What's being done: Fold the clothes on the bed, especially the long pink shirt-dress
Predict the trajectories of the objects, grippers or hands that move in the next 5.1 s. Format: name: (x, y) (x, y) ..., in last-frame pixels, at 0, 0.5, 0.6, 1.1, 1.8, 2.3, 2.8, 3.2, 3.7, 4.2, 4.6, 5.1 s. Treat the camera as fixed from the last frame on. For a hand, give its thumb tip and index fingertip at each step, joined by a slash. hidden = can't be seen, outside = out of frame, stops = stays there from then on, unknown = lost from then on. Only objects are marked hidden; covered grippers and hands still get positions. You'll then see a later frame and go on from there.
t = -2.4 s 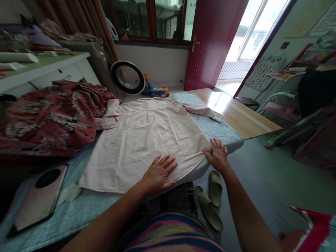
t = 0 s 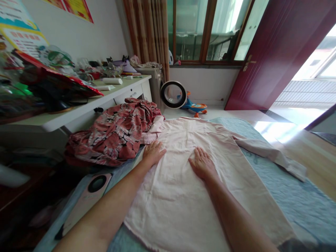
left hand: (165, 150)/(162, 144) (170, 145)/(169, 139) (168, 141)/(167, 137) (154, 134)/(158, 133) (167, 144)/(166, 139) (153, 138)/(156, 137) (150, 137)/(153, 137) (160, 146)/(162, 141) (166, 147)/(164, 140) (187, 155)/(186, 147) (192, 153)/(189, 148) (197, 156)/(194, 148)
right hand: (190, 158)/(195, 149) (190, 158)/(194, 150) (190, 158)/(194, 150) (190, 158)/(194, 150) (190, 158)/(194, 150) (190, 159)/(194, 150) (190, 159)/(194, 150) (190, 159)/(194, 150) (190, 159)/(195, 149) (202, 154)/(206, 148) (206, 148)/(206, 148) (203, 149)/(209, 142)

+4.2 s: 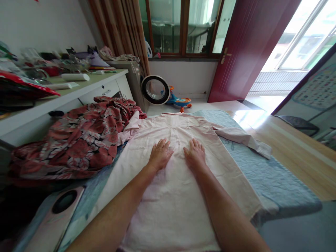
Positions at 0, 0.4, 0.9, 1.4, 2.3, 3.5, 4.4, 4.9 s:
left hand: (171, 151)/(169, 143) (175, 149)/(173, 144) (181, 151)/(177, 143) (181, 151)/(177, 143) (147, 148)/(147, 142) (152, 132)/(151, 128) unknown
right hand: (185, 148)/(189, 141) (189, 141)/(190, 141) (187, 143)/(192, 136) (190, 141)/(195, 136) (192, 148)/(194, 144) stops

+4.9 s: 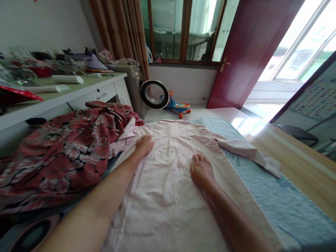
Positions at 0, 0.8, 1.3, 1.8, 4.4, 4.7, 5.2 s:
long pale pink shirt-dress: (170, 167) (177, 166) (177, 164) (177, 163) (175, 159) stops
left hand: (154, 142)/(153, 138) (186, 145)/(186, 139) (202, 147)/(200, 140) (183, 136)/(185, 130) (152, 126)/(152, 125) (150, 124)/(151, 123) (145, 126)/(145, 126)
right hand: (193, 163)/(193, 159) (202, 129)/(204, 128) (204, 126)/(205, 126) (190, 132)/(189, 129) (168, 152)/(168, 143) stops

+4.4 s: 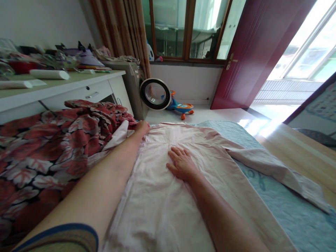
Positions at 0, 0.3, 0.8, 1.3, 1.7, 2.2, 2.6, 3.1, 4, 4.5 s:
long pale pink shirt-dress: (175, 172) (175, 172) (174, 173) (174, 172) (174, 171) (173, 172) (173, 172) (173, 173) (169, 177) (169, 174)
left hand: (150, 129)/(150, 128) (148, 128)/(149, 126) (140, 129)/(141, 130) (141, 130)/(141, 130) (141, 128)/(142, 127) unknown
right hand: (167, 165)/(167, 153) (167, 165)/(167, 152) (167, 165)/(167, 153) (167, 165)/(167, 153) (167, 165)/(167, 153) (167, 165)/(167, 153) (167, 165)/(167, 153) (167, 165)/(167, 153) (168, 163)/(171, 151) (175, 155)/(177, 151)

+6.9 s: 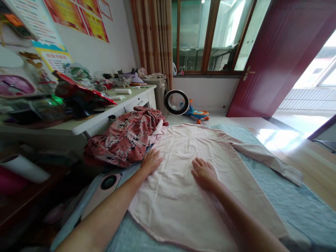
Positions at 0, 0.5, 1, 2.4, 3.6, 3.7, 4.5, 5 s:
left hand: (161, 159)/(160, 152) (155, 164)/(157, 160) (160, 170)/(160, 163) (159, 170)/(160, 163) (161, 170)/(164, 164) (172, 171)/(176, 165) (206, 183)/(203, 173) (175, 177)/(172, 166)
right hand: (193, 171)/(192, 163) (191, 174)/(191, 165) (191, 174)/(191, 166) (214, 176)/(212, 167) (225, 175)/(226, 173) (227, 175)/(225, 172) (214, 167)/(217, 162) (222, 186)/(221, 178)

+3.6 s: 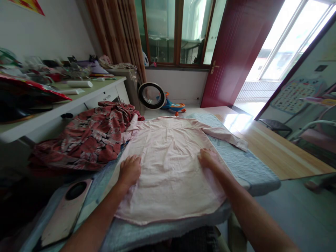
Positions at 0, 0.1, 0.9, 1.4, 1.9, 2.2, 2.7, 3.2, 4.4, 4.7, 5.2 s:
left hand: (140, 163)/(143, 157) (152, 161)/(155, 155) (183, 165)/(180, 157) (155, 167)/(151, 157) (133, 171)/(131, 163) (133, 168)/(133, 164) (151, 150)/(150, 145) (147, 143)/(148, 138) (151, 168)/(152, 158) (142, 167)/(139, 158) (153, 151)/(150, 145)
right hand: (198, 155)/(199, 153) (199, 154)/(198, 153) (189, 150)/(192, 146) (196, 164)/(195, 158) (189, 164)/(188, 157) (184, 167)/(184, 160) stops

